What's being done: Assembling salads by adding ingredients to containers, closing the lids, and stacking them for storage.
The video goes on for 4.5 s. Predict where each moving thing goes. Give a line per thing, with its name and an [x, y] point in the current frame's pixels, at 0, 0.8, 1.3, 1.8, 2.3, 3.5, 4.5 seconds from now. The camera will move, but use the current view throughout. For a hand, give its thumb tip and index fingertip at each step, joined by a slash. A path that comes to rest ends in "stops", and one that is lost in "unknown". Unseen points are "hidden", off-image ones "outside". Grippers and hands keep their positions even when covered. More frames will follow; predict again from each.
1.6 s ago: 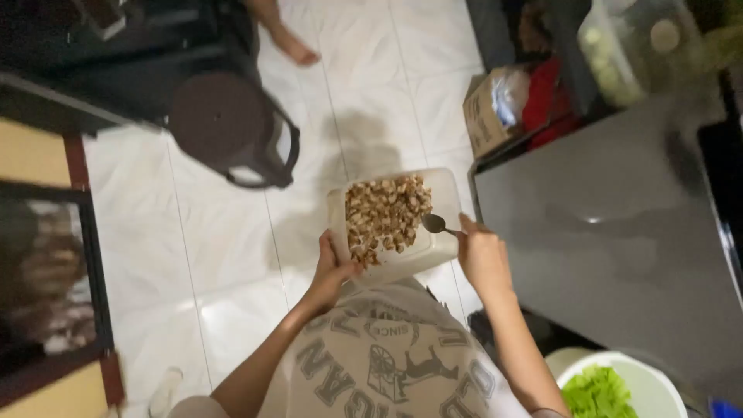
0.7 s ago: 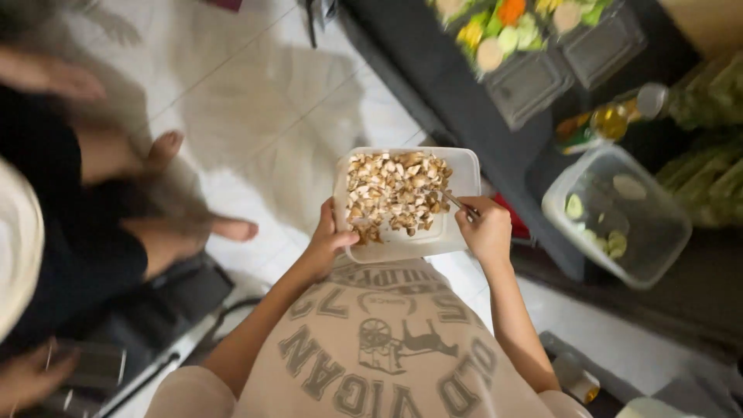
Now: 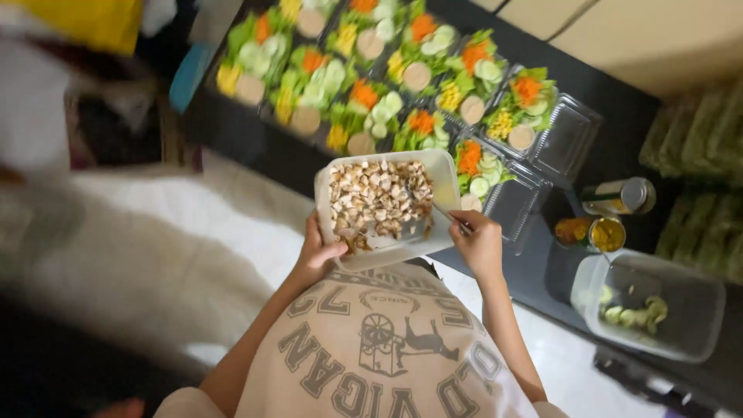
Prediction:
translucent plastic tub of diced chicken: [388, 207] [345, 116] [360, 128] [364, 132] [350, 134] [333, 126] [254, 80]
metal spoon: [442, 214] [467, 188] [494, 169] [389, 143] [381, 142] [368, 139] [385, 104]
left hand: [351, 248]/[327, 206] [305, 144]/[284, 115] [319, 152]/[300, 123] [327, 160]/[307, 125] [309, 160]/[293, 127] [302, 155]/[279, 116] [212, 108]/[193, 75]
right hand: [454, 223]/[450, 214] [471, 207]/[471, 200] [498, 197]/[497, 190] [398, 158]/[391, 148] [390, 154]/[387, 143] [380, 166]/[375, 152] [397, 131]/[395, 116]

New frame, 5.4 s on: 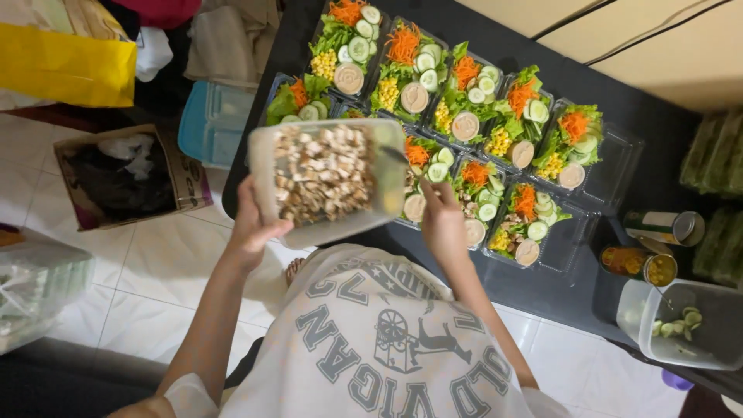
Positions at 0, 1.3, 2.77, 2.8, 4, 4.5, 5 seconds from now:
translucent plastic tub of diced chicken: [327, 180] [223, 158] [275, 166] [274, 165] [251, 153] [239, 146] [229, 146]
metal spoon: [407, 166] [358, 152] [342, 171] [340, 169] [317, 139] [284, 145] [259, 171]
left hand: [294, 224]/[260, 174] [203, 215]/[155, 170] [241, 216]/[197, 173] [239, 214]/[195, 172] [209, 202]/[165, 152] [192, 192]/[164, 151] [184, 197]/[155, 159]
right hand: [431, 203]/[421, 184] [383, 176]/[368, 163] [358, 175]/[351, 167] [358, 173]/[351, 165] [346, 171]/[332, 154] [307, 173]/[292, 164] [276, 178]/[264, 173]

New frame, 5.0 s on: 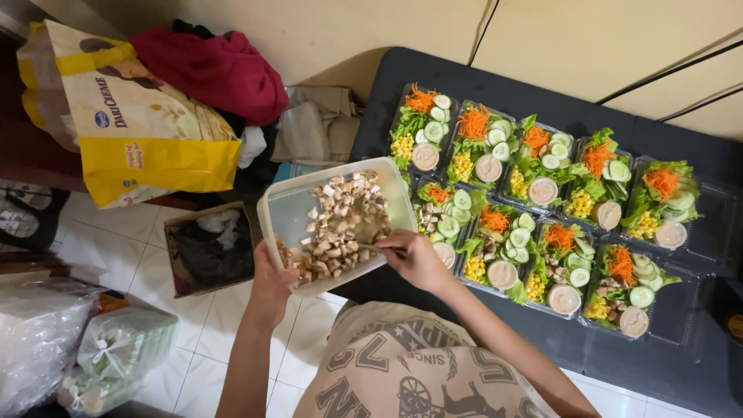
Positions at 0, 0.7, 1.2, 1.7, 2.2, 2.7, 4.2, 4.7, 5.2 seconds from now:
translucent plastic tub of diced chicken: [338, 224] [301, 223] [276, 219] [278, 218] [270, 225] [277, 219] [274, 221] [297, 220] [284, 220]
metal spoon: [369, 246] [380, 212] [391, 201] [389, 190] [383, 198] [373, 199] [369, 190] [340, 237] [355, 209]
left hand: [302, 271]/[278, 239] [263, 270]/[237, 244] [240, 263]/[215, 246] [249, 264]/[225, 247] [245, 263]/[218, 249] [249, 264]/[222, 248] [251, 265]/[219, 245] [267, 268]/[236, 240] [260, 265]/[228, 240]
right hand: [384, 252]/[373, 248] [399, 218]/[390, 214] [405, 215]/[395, 209] [407, 208]/[399, 198] [403, 211]/[395, 208] [393, 209]/[389, 209] [393, 201]/[384, 196] [352, 242]/[341, 236] [378, 216]/[370, 208]

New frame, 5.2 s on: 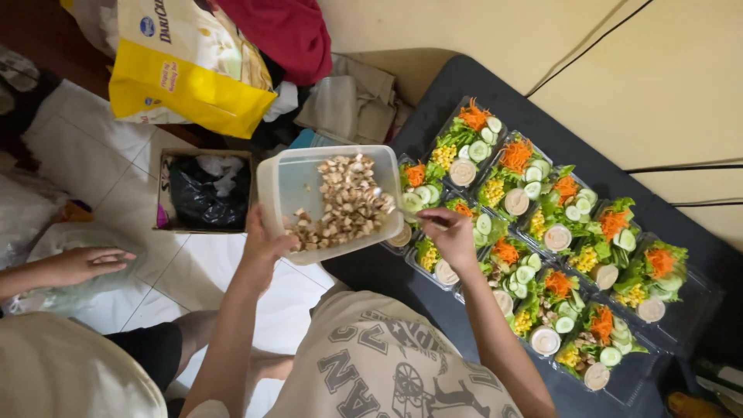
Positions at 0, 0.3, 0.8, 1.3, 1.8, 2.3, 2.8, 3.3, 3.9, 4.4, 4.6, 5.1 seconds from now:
translucent plastic tub of diced chicken: [331, 201] [301, 193] [321, 175] [329, 173] [394, 149] [422, 117] [425, 103] [405, 84] [470, 106] [504, 135] [509, 146] [499, 120]
metal spoon: [403, 211] [422, 199] [421, 191] [434, 185] [424, 188] [453, 156] [481, 139] [486, 132] [520, 122] [513, 180] [519, 184] [561, 175]
left hand: [298, 240]/[267, 203] [279, 234]/[242, 199] [297, 208]/[259, 178] [302, 210]/[266, 168] [357, 182]/[327, 136] [398, 150]/[359, 113] [411, 139]/[364, 107] [395, 123]/[344, 93] [444, 141]/[409, 89] [481, 164]/[444, 115] [486, 171]/[451, 125] [492, 154]/[441, 105]
right hand: [423, 225]/[418, 215] [438, 211]/[434, 201] [434, 210]/[428, 205] [456, 202]/[451, 196] [442, 196]/[432, 189] [474, 163]/[463, 158] [504, 153]/[495, 144] [496, 150]/[492, 141] [525, 155]/[520, 138] [533, 194]/[523, 186] [531, 191]/[522, 183] [584, 201]/[576, 191]

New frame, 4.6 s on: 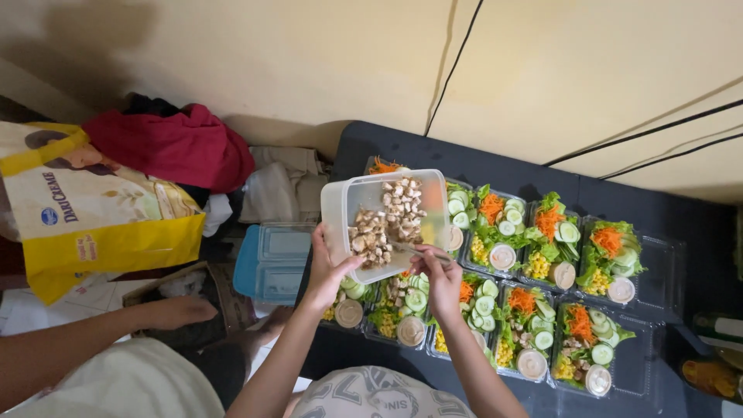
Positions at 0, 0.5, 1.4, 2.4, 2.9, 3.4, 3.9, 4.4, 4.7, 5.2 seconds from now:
translucent plastic tub of diced chicken: [385, 223] [360, 210] [401, 216] [485, 244] [485, 238] [472, 226] [437, 208] [496, 233] [511, 247] [541, 258]
metal spoon: [413, 250] [448, 226] [450, 237] [526, 257] [503, 270] [517, 257] [522, 246] [544, 256] [566, 265] [554, 294]
left hand: [368, 259]/[329, 220] [358, 249]/[307, 213] [386, 255]/[343, 206] [463, 274]/[419, 221] [463, 260]/[418, 214] [457, 259]/[415, 214] [423, 245]/[379, 212] [471, 264]/[433, 212] [481, 274]/[446, 225] [513, 285]/[475, 232]
right hand: [427, 252]/[415, 248] [478, 243]/[467, 236] [464, 259]/[457, 247] [546, 277]/[539, 267] [523, 271]/[511, 268] [542, 260]/[528, 256] [535, 256]/[529, 251] [560, 270]/[553, 261] [585, 288]/[576, 280] [578, 299]/[565, 295]

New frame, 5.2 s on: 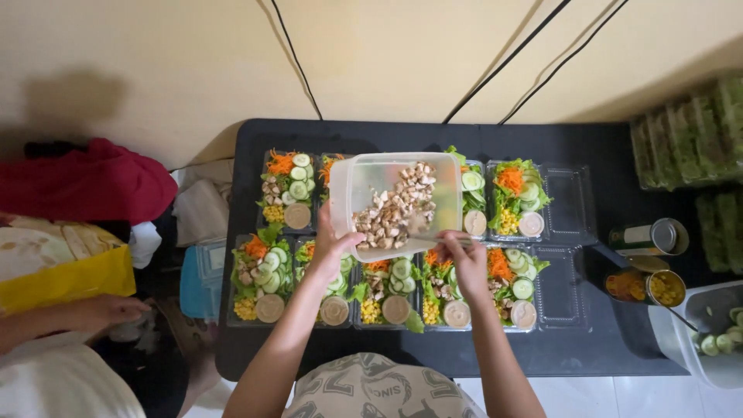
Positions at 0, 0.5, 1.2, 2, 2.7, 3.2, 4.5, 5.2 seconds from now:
translucent plastic tub of diced chicken: [396, 206] [411, 206] [400, 193] [436, 196] [473, 207] [475, 186] [501, 257] [483, 272]
metal spoon: [427, 238] [438, 244] [475, 209] [478, 201] [496, 242] [548, 212] [538, 298] [561, 322]
left hand: [367, 237]/[336, 195] [381, 233]/[351, 201] [386, 222]/[348, 201] [417, 227]/[377, 186] [447, 230]/[413, 193] [461, 217]/[417, 182] [470, 280]/[437, 227] [465, 303]/[427, 250]
right hand: [449, 237]/[438, 237] [458, 241]/[447, 242] [507, 214]/[495, 213] [500, 219]/[491, 210] [522, 240]/[510, 239] [579, 224]/[568, 220] [561, 310]/[552, 304] [591, 344]/[583, 337]

